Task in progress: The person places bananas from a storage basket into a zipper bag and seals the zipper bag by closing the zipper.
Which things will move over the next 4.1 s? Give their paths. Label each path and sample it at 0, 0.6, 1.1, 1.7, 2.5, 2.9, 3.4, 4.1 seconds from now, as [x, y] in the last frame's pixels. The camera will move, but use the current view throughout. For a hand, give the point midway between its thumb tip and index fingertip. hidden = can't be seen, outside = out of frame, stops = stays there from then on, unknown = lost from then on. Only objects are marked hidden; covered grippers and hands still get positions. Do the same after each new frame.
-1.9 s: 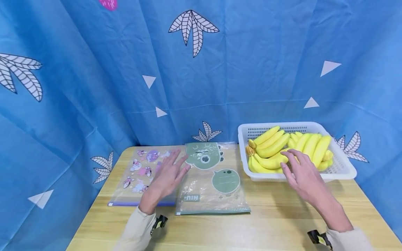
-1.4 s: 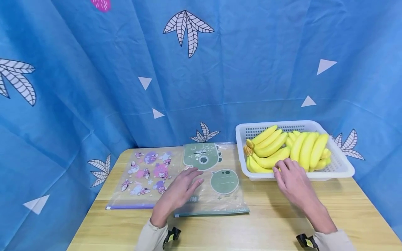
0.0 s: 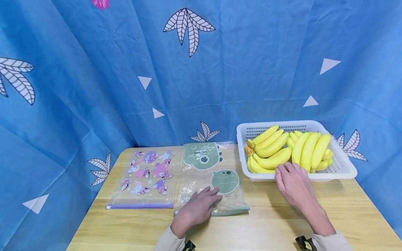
clear zipper bag with green cartoon print: [210, 178] [212, 177] [211, 172] [206, 170] [180, 160] [164, 161] [184, 161] [163, 166]
left hand: [215, 203] [210, 193] [207, 180] [190, 166] [156, 155] [137, 156] [167, 158] [137, 157]

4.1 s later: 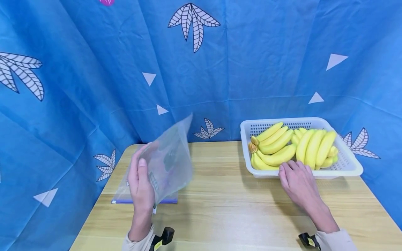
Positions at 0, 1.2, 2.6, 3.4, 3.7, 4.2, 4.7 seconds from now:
clear zipper bag with green cartoon print: [168, 162] [190, 152] [193, 157] [198, 154] [198, 153] [199, 153] [198, 157]
left hand: [143, 152] [176, 143] [169, 143] [177, 148] [173, 147] [173, 145] [170, 145]
right hand: [282, 172] [206, 166] [221, 166] [220, 161] [223, 160] [223, 162] [246, 137]

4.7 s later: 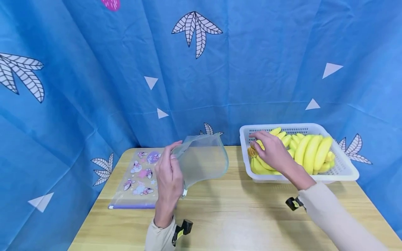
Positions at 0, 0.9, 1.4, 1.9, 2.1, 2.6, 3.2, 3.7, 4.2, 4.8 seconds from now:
clear zipper bag with green cartoon print: [201, 160] [199, 160] [200, 160] [200, 160] [200, 161] [193, 162] [192, 160] [195, 160] [203, 172] [202, 161]
yellow banana bunch: [276, 138] [268, 142] [270, 130] [273, 138] [263, 149] [248, 164] [228, 174] [210, 163] [203, 173] [199, 166]
left hand: [173, 148] [176, 147] [176, 148] [177, 148] [178, 148] [178, 148] [180, 149] stops
right hand: [247, 141] [258, 138] [286, 124] [305, 131] [296, 137] [278, 146] [253, 153] [230, 150] [203, 167] [200, 167]

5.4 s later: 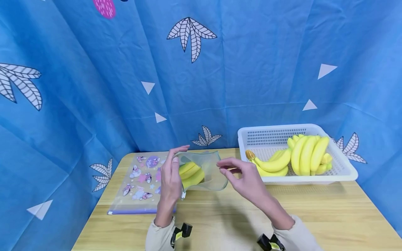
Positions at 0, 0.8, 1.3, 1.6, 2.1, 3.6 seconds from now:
yellow banana bunch: [271, 165] [271, 165] [271, 165] [258, 166] [258, 166] [258, 140]
right hand: [216, 168] [240, 149] [244, 146] [244, 151] [245, 157] [283, 136]

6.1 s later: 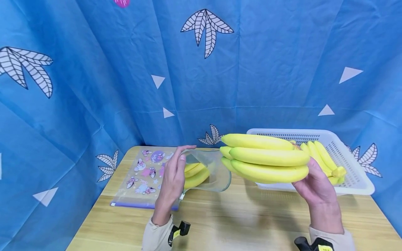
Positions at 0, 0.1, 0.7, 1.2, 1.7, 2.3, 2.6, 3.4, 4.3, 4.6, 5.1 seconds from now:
clear zipper bag with green cartoon print: [205, 171] [204, 171] [201, 171] [195, 168] [198, 166] [206, 168] [212, 168] [212, 168] [206, 167] stops
yellow banana bunch: [195, 174] [194, 175] [194, 174] [193, 175] [191, 178] hidden hidden [196, 164] [197, 157] [197, 155] [197, 152]
yellow banana bunch: [266, 158] [265, 160] [252, 167] [241, 174] [222, 173] [216, 177] [216, 176] [215, 181] [208, 180] [206, 175] [204, 167]
left hand: [186, 151] [186, 151] [186, 151] [186, 151] [189, 153] [197, 156] [201, 157] [207, 166] [207, 174] [204, 182] [190, 182]

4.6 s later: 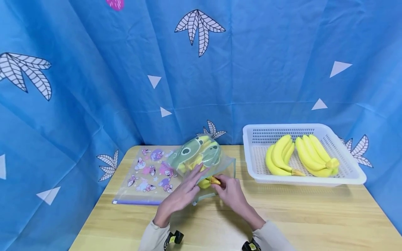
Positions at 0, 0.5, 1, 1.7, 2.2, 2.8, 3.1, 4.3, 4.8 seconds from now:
yellow banana bunch: [195, 152] [195, 149] [195, 145] stops
yellow banana bunch: [204, 172] [202, 164] [202, 159] [199, 157] stops
left hand: [202, 178] [188, 178] [189, 187] [191, 193] [191, 193] [191, 193] [192, 195] [191, 193] [195, 194]
right hand: [209, 182] [206, 180] [206, 178] [202, 173] [212, 182] [202, 197] [200, 196] [212, 187] [208, 190]

